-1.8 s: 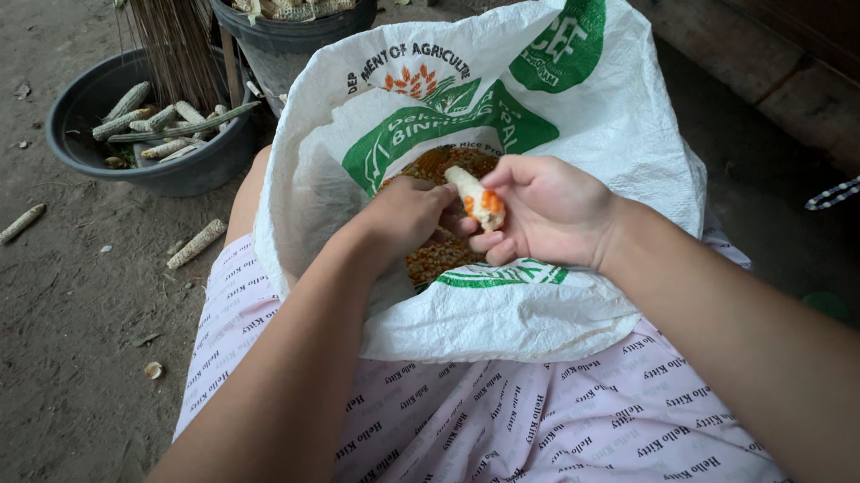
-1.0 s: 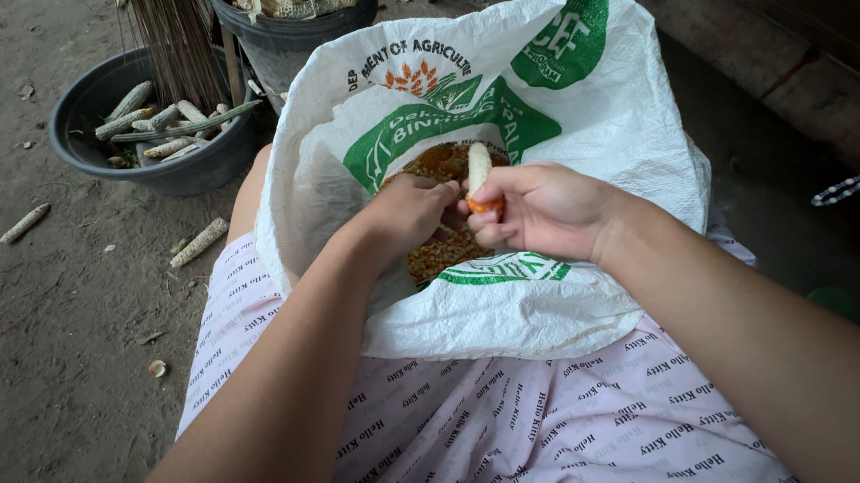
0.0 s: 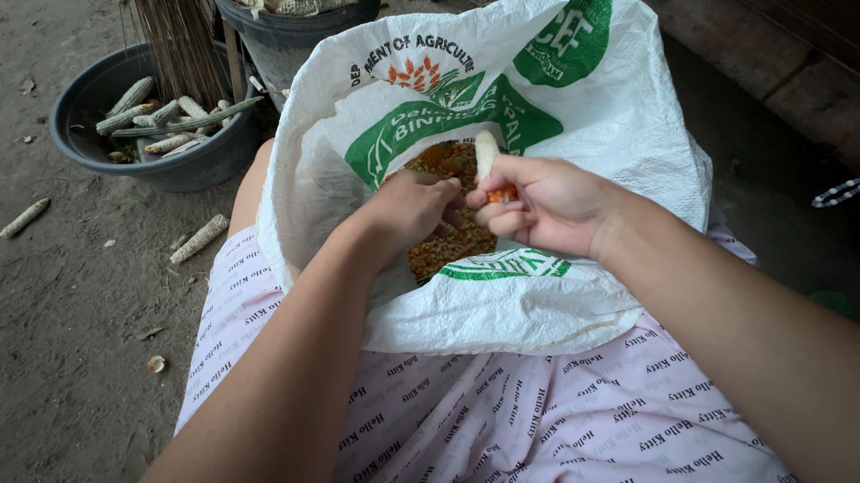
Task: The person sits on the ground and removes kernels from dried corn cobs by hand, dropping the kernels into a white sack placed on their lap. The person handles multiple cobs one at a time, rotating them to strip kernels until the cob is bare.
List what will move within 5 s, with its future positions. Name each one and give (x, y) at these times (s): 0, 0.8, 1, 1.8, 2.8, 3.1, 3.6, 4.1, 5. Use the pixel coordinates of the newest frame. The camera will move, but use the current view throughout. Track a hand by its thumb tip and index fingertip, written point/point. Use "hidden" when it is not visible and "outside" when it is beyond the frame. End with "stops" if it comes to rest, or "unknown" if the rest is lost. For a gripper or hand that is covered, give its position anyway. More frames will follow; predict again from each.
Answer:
partly shelled corn cob with orange kernels: (493, 169) (494, 165) (501, 162) (482, 180) (477, 171) (479, 173) (475, 185) (475, 180) (482, 176)
left hand: (455, 183)/(457, 210) (454, 194)/(460, 214) (455, 193)/(458, 215) (447, 150)/(470, 182) (472, 184)/(470, 174) (476, 191)/(472, 177) (473, 209)/(459, 175) (471, 196)/(464, 181) (479, 204)/(479, 178)
right hand: (487, 184)/(483, 189) (490, 192)/(480, 189) (488, 183)/(475, 188) (478, 171)/(468, 193) (473, 156)/(463, 196) (475, 163)/(466, 215) (472, 170)/(471, 211) (470, 166)/(462, 207) (477, 162)/(455, 192)

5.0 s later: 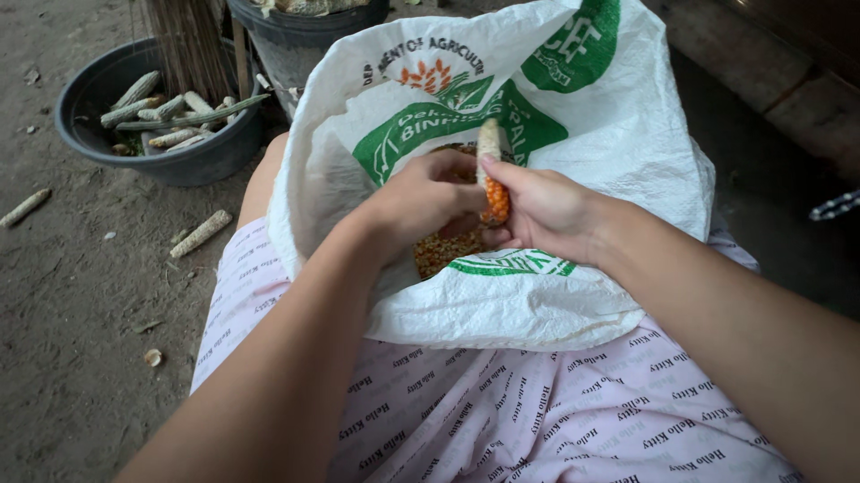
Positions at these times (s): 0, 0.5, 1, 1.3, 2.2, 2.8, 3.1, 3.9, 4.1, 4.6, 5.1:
left hand: (488, 200)/(488, 176) (480, 206)/(485, 168) (482, 208)/(494, 203) (483, 197)/(493, 198) (479, 200)/(486, 200) (480, 196)/(485, 192) (475, 184)/(474, 195) (471, 183)/(477, 175) (471, 180)/(466, 197) (480, 182)/(477, 184) (482, 170)/(483, 181)
right hand: (487, 159)/(464, 189) (483, 162)/(467, 200) (482, 162)/(475, 204) (484, 163)/(474, 204) (479, 170)/(480, 207) (480, 167)/(475, 206) (480, 162)/(463, 209) (478, 163)/(453, 199) (482, 168)/(454, 196) (490, 172)/(464, 191) (495, 158)/(475, 181)

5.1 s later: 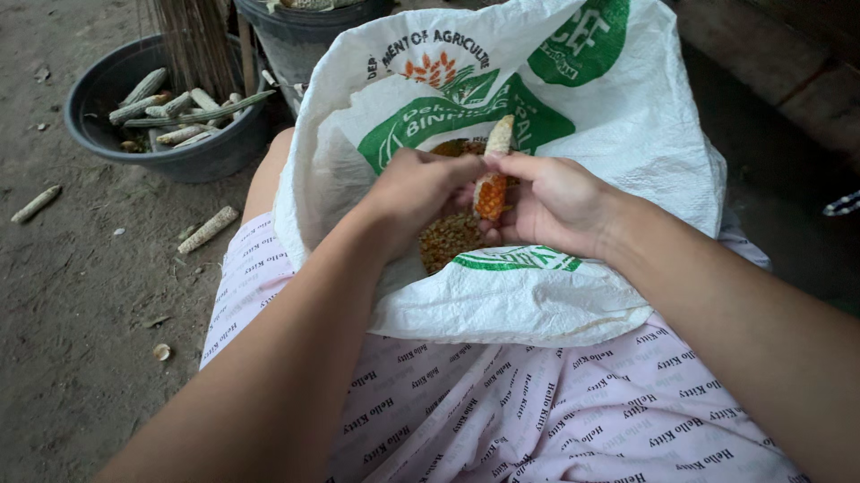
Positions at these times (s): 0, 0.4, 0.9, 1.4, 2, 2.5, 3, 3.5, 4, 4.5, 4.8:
partly shelled corn cob with orange kernels: (493, 169) (490, 166) (491, 168) (497, 158) (492, 168) (491, 175) (493, 174) (492, 174) (494, 168) (502, 152) (504, 153)
left hand: (480, 165)/(481, 176) (479, 177)/(492, 175) (473, 172)/(484, 175) (491, 176)/(495, 170) (477, 192)/(484, 190) (479, 198)/(482, 193) (482, 214)/(482, 203) (483, 207)/(481, 209) (480, 186)/(484, 194) (459, 170)/(472, 165) (478, 163)/(485, 181)
right hand: (493, 152)/(473, 176) (489, 158)/(473, 171) (488, 154)/(470, 176) (497, 142)/(479, 170) (486, 159)/(466, 165) (486, 166)/(467, 169) (488, 161)/(467, 169) (483, 163)/(472, 177) (490, 155)/(476, 174) (509, 139)/(488, 161) (504, 138)/(489, 162)

